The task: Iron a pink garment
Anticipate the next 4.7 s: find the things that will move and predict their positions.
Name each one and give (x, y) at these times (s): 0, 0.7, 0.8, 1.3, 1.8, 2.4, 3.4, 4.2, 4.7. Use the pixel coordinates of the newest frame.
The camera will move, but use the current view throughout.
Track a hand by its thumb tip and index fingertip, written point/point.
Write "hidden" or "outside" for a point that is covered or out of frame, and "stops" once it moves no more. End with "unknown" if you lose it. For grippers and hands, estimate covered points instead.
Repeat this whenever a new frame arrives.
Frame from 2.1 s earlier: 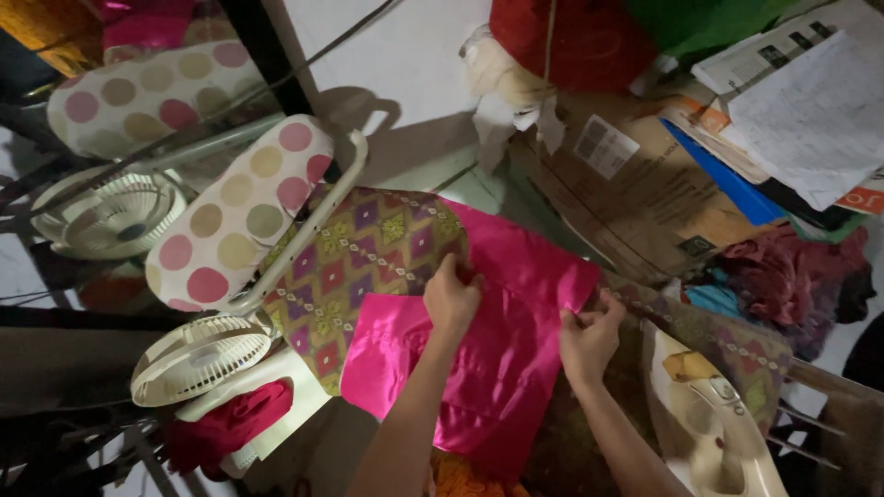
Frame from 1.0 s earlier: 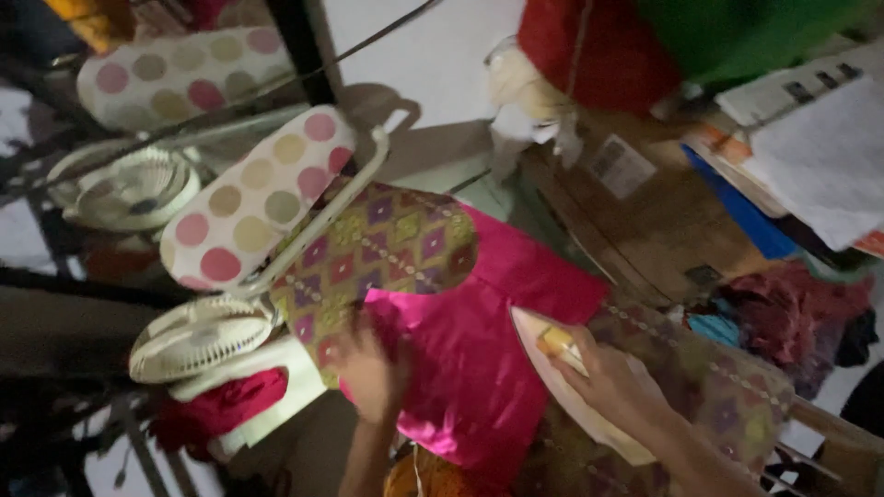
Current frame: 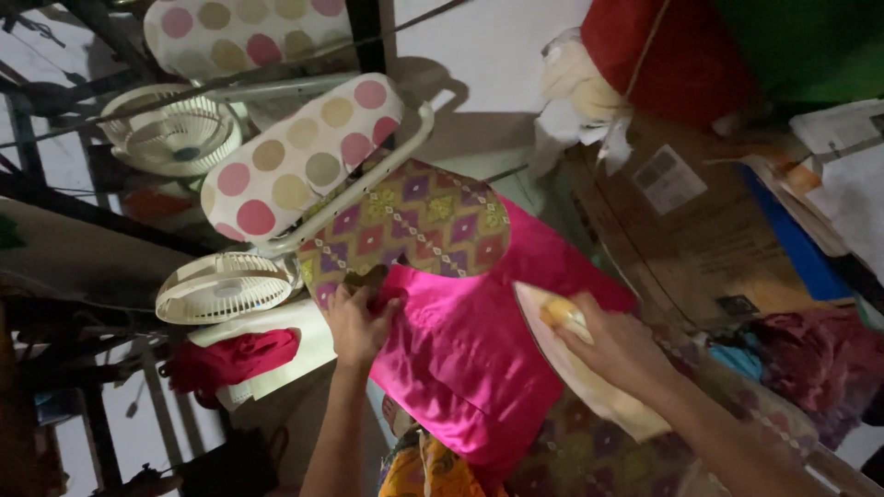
pink satin garment: (490, 331) (495, 317) (502, 320) (518, 300) (524, 302) (514, 289) (498, 311) (501, 317) (484, 326)
cream clothes iron: (591, 359) (593, 404) (583, 397) (474, 326) (472, 317) (479, 328) (564, 400) (630, 407) (573, 315)
left hand: (400, 303)/(380, 297) (394, 289)/(387, 291) (397, 286)/(390, 296) (376, 289)/(373, 280) (395, 319)/(360, 300) (393, 315)/(361, 296) (382, 284)/(386, 284) (391, 281)/(388, 290) (398, 280)/(391, 281)
right hand: (555, 337)/(570, 315) (588, 417)/(557, 405) (576, 412)/(532, 392) (449, 328)/(456, 296) (446, 318)/(451, 285) (450, 321)/(456, 290) (535, 393)/(524, 354) (597, 372)/(600, 347) (538, 296)/(558, 276)

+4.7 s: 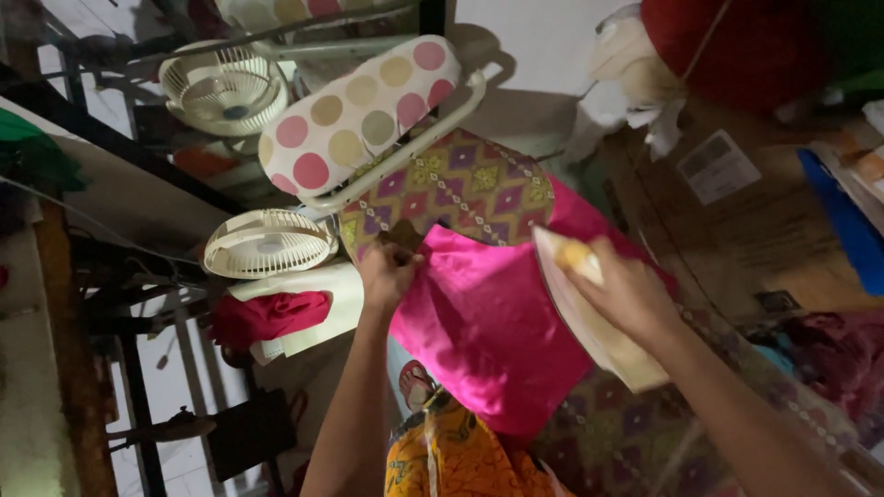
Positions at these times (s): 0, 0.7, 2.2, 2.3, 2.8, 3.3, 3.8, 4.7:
pink satin garment: (504, 311) (531, 294) (520, 273) (518, 274) (515, 269) (515, 270) (534, 263) (532, 261)
cream clothes iron: (601, 304) (757, 431) (757, 431) (757, 431) (683, 426) (596, 365) (572, 351) (568, 341)
left hand: (422, 258)/(415, 258) (450, 259)/(443, 249) (540, 359)/(544, 320) (546, 365)/(551, 327) (545, 375)/(550, 327) (441, 262)/(409, 245) (495, 268)/(459, 257) (477, 274)/(461, 261)
right hand: (565, 283)/(587, 265) (656, 321)/(682, 321) (750, 417)/(758, 355) (743, 424)/(772, 373) (657, 402)/(664, 368) (606, 363)/(557, 348) (534, 345)/(535, 305) (531, 332)/(540, 303)

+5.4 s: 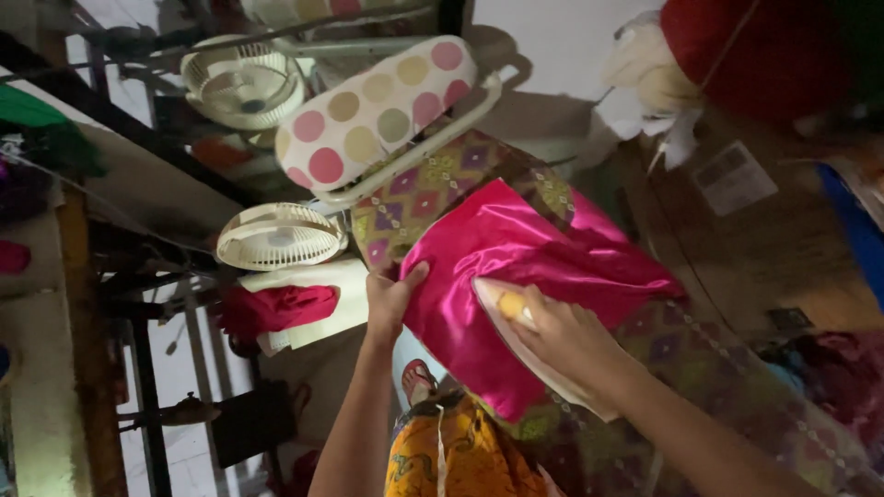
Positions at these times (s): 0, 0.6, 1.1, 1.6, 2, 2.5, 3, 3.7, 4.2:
pink satin garment: (525, 276) (512, 263) (515, 254) (519, 266) (500, 274) (499, 269) (505, 275) (537, 330) (544, 304)
cream clothes iron: (546, 342) (524, 331) (491, 306) (723, 443) (723, 456) (716, 430) (741, 426) (764, 444) (764, 444)
left hand: (437, 264)/(425, 263) (400, 276)/(398, 279) (398, 267)/(399, 266) (407, 246)/(386, 231) (541, 209)/(538, 202) (552, 212)/(544, 204) (564, 209)/(563, 214) (453, 382)/(443, 387) (478, 275)/(472, 228)
right hand: (508, 331)/(523, 308) (487, 321)/(504, 291) (461, 296)/(479, 271) (653, 390)/(666, 353) (710, 408)/(747, 408) (700, 383)/(730, 390) (714, 389)/(743, 375) (548, 424)/(538, 414) (592, 360)/(593, 355)

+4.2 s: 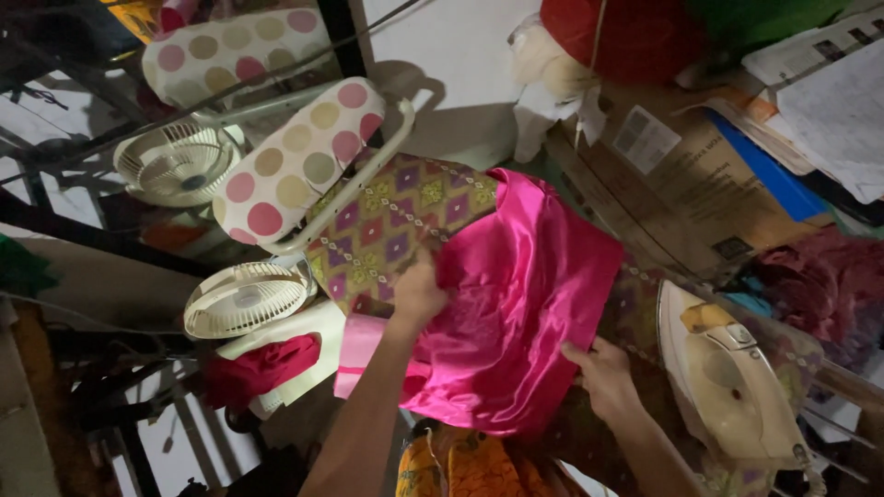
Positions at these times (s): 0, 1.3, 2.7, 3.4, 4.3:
pink satin garment: (504, 304) (516, 304) (516, 302) (522, 294) (526, 285)
cream clothes iron: (722, 373) (722, 373) (570, 411) (519, 381) (482, 345)
left hand: (438, 292)/(420, 251) (434, 297)/(431, 294) (429, 307)/(428, 305) (407, 306)/(416, 293) (375, 339)/(373, 328)
right hand: (561, 344)/(563, 339) (565, 389)/(575, 385) (559, 427)/(523, 393) (478, 362)/(478, 339) (445, 335)/(456, 310)

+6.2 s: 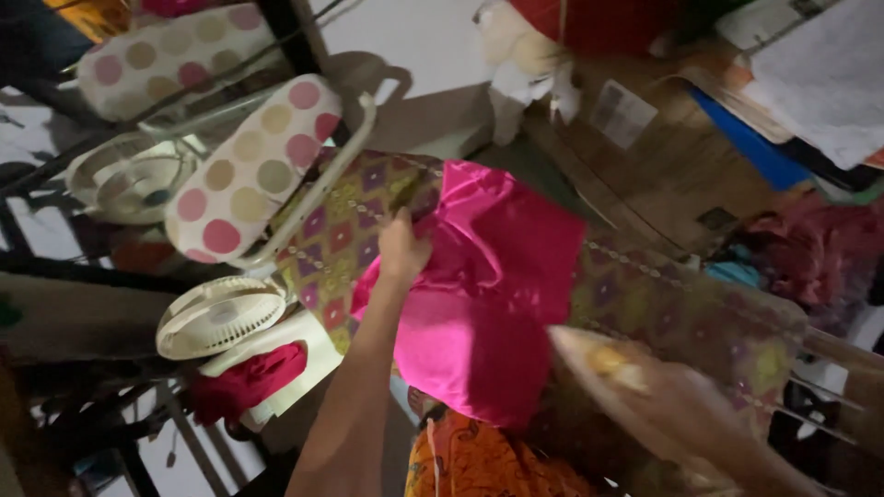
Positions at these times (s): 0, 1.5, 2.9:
pink satin garment: (481, 287) (498, 298) (494, 303)
cream clothes iron: (642, 400) (740, 380) (740, 380)
left hand: (420, 232)/(413, 223) (459, 288)/(450, 317) (416, 323)/(396, 270)
right hand: (594, 372)/(582, 343) (501, 420)/(492, 406) (733, 353)/(758, 320)

